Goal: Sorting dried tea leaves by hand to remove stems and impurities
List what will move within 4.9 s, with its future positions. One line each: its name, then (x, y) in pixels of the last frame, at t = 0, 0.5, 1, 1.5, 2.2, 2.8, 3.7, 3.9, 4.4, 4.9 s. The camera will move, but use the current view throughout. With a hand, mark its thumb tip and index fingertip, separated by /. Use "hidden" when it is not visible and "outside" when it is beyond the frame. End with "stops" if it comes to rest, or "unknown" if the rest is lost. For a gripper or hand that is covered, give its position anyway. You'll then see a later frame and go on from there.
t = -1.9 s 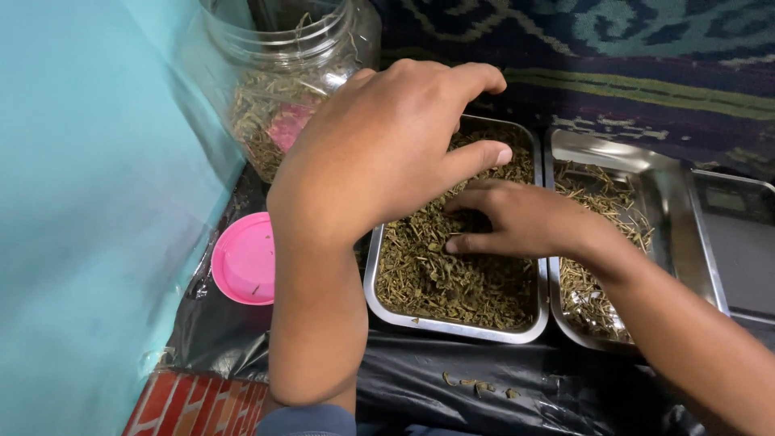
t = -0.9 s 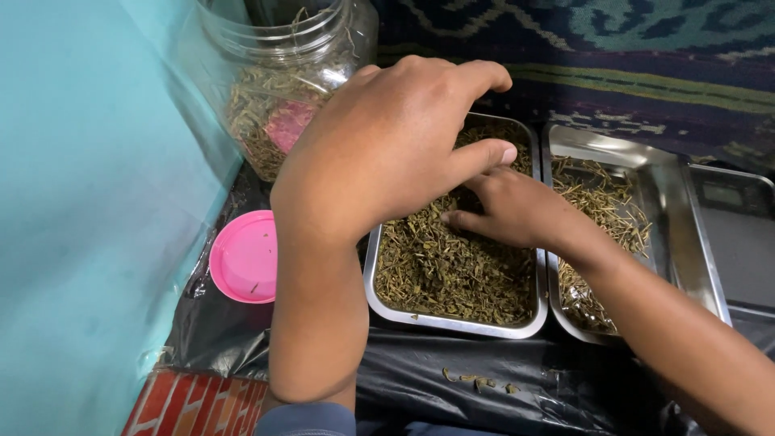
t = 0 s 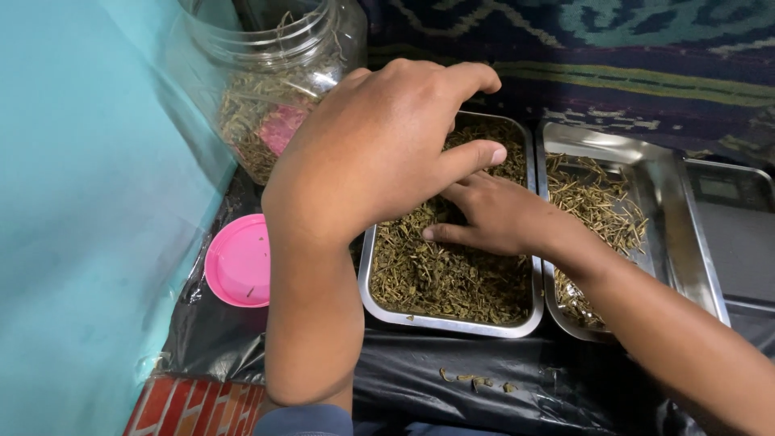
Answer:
small dried tea sprig: hidden hidden hidden hidden (523, 215) (562, 216) (559, 221) (558, 224) (566, 216) (572, 214)
left hand: (493, 149)/(489, 83) (496, 149)/(493, 83) (498, 154)/(491, 88) (488, 147)/(479, 82) (516, 187)/(518, 118) (553, 235)/(518, 208) (560, 235)/(530, 217) (558, 236)/(528, 214) (558, 229)/(541, 206) (562, 230)/(545, 202)
right hand: (425, 236)/(427, 184) (464, 240)/(458, 215) (476, 248)/(474, 235) (475, 268)/(466, 251) (526, 226)/(525, 209) (578, 227)/(562, 221) (571, 236)/(552, 220) (571, 239)/(551, 221) (576, 226)/(560, 221) (581, 222)/(571, 225)

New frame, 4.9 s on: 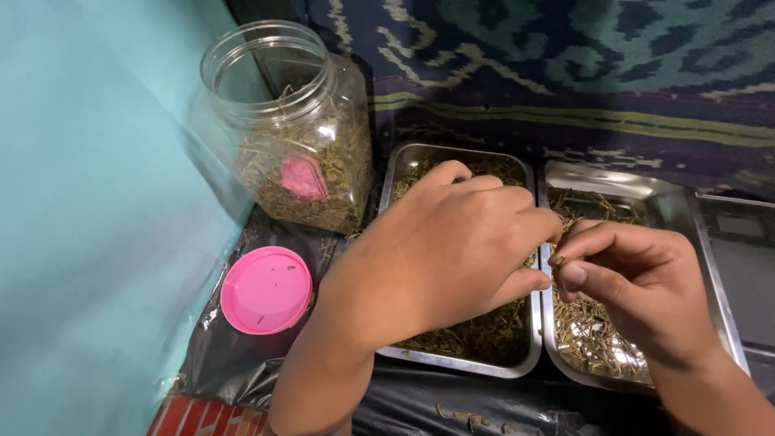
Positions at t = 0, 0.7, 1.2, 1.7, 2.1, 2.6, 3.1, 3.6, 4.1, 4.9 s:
small dried tea sprig: (559, 260) (587, 246) (667, 230) hidden hidden hidden hidden hidden hidden hidden
left hand: (544, 278)/(526, 251) (546, 280)/(529, 243) (542, 278)/(538, 238) (540, 276)/(534, 224) (537, 274)/(521, 223) (538, 269)/(526, 217) (535, 268)/(516, 222) (534, 270)/(519, 222) (544, 277)/(523, 231) (552, 283)/(537, 241)
right hand: (567, 269)/(560, 271) (600, 255)/(583, 249) (667, 205)/(663, 265) (623, 215)/(651, 278) (642, 211)/(661, 224) (536, 295)/(554, 266) (506, 311)/(514, 303) (511, 304)/(526, 311) (497, 298)/(528, 299) (527, 295)/(506, 309)

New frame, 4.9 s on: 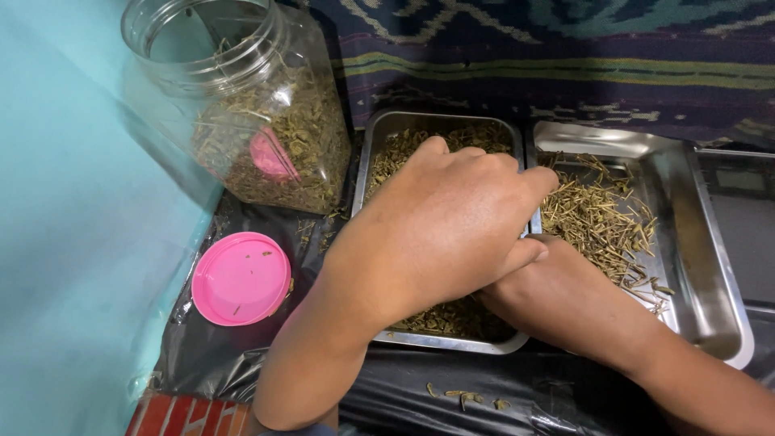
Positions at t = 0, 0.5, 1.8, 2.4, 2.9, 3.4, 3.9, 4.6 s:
right hand: (515, 268)/(493, 284) (512, 276)/(495, 286) (500, 270)/(478, 278) (506, 270)/(484, 285) (507, 272)/(492, 290) (512, 271)/(515, 281) (504, 256)/(523, 268) (516, 241)/(537, 247)

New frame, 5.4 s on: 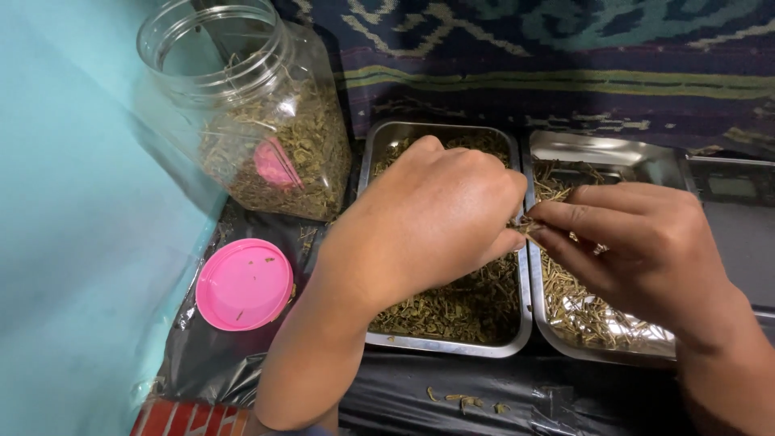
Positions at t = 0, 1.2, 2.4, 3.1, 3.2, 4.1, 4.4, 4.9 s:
small dried tea sprig: (528, 228) (550, 217) (519, 220) (523, 223) (519, 228) hidden hidden hidden
left hand: (521, 239)/(482, 227) (540, 244)/(498, 234) (515, 212)/(480, 221) (519, 215)/(485, 228) (522, 215)/(483, 229) (522, 224)/(478, 232) (532, 232)/(486, 231) (529, 234)/(480, 236)
right hand: (533, 234)/(538, 214) (557, 231)/(544, 228) (525, 231)/(504, 244) (525, 236)/(517, 231) (520, 241)/(516, 232) (509, 241)/(516, 240) stops

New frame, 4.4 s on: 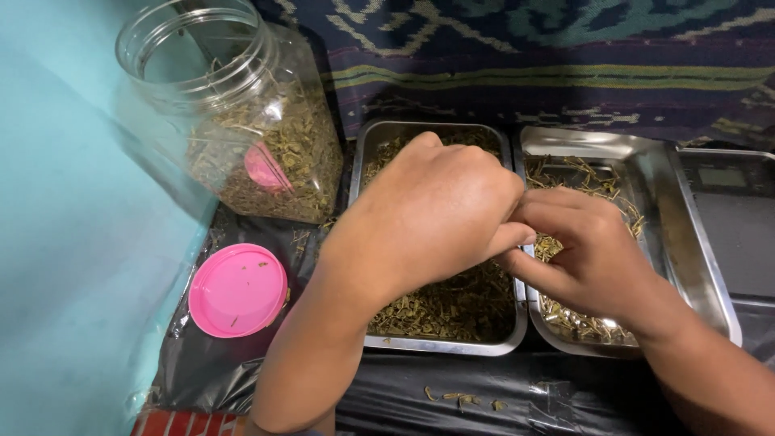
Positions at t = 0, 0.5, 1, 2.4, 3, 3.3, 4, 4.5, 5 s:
small dried tea sprig: hidden hidden hidden (521, 223) (537, 215) (546, 193) (601, 194) hidden hidden
left hand: (523, 229)/(478, 230) (521, 232)/(472, 235) (521, 230)/(471, 235) (499, 200)/(460, 225) (517, 214)/(487, 220) (529, 221)/(503, 212) (514, 227)/(489, 201) (496, 235)/(463, 208) (509, 288)/(491, 198)
right hand: (504, 243)/(507, 240) (504, 240)/(508, 237) (509, 238)/(512, 239) (524, 223)/(536, 227) (545, 206)/(557, 211) (556, 195)/(560, 192) (605, 177)/(611, 187) (562, 251)/(569, 197) (542, 270)/(546, 215)

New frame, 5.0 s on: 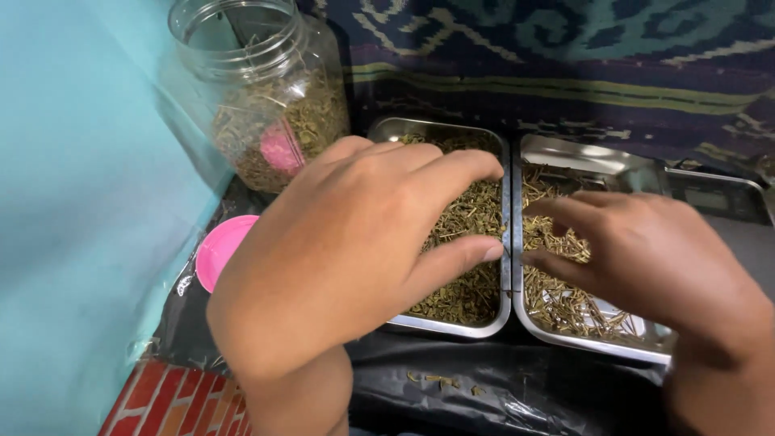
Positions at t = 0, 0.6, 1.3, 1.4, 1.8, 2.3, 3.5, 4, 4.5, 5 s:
small dried tea sprig: hidden hidden (491, 232) (512, 220) (524, 218) (496, 213) (502, 212) (505, 211) (504, 208) (499, 208)
left hand: (492, 249)/(485, 172) (492, 220)/(477, 171) (493, 209)/(462, 186) (502, 213)/(451, 208) (516, 225)/(447, 222) (484, 199)/(433, 204) (486, 202)/(467, 208) (473, 198)/(461, 217) (488, 200)/(455, 203) (484, 195)/(466, 202)
right hand: (528, 262)/(537, 214) (433, 302)/(435, 270) (485, 237)/(493, 220) (498, 229)/(501, 205) (504, 226)/(505, 199) (489, 221)/(494, 194) (491, 222)/(505, 207) (512, 214)/(519, 217) (504, 214)/(508, 213) (491, 220)/(500, 207)

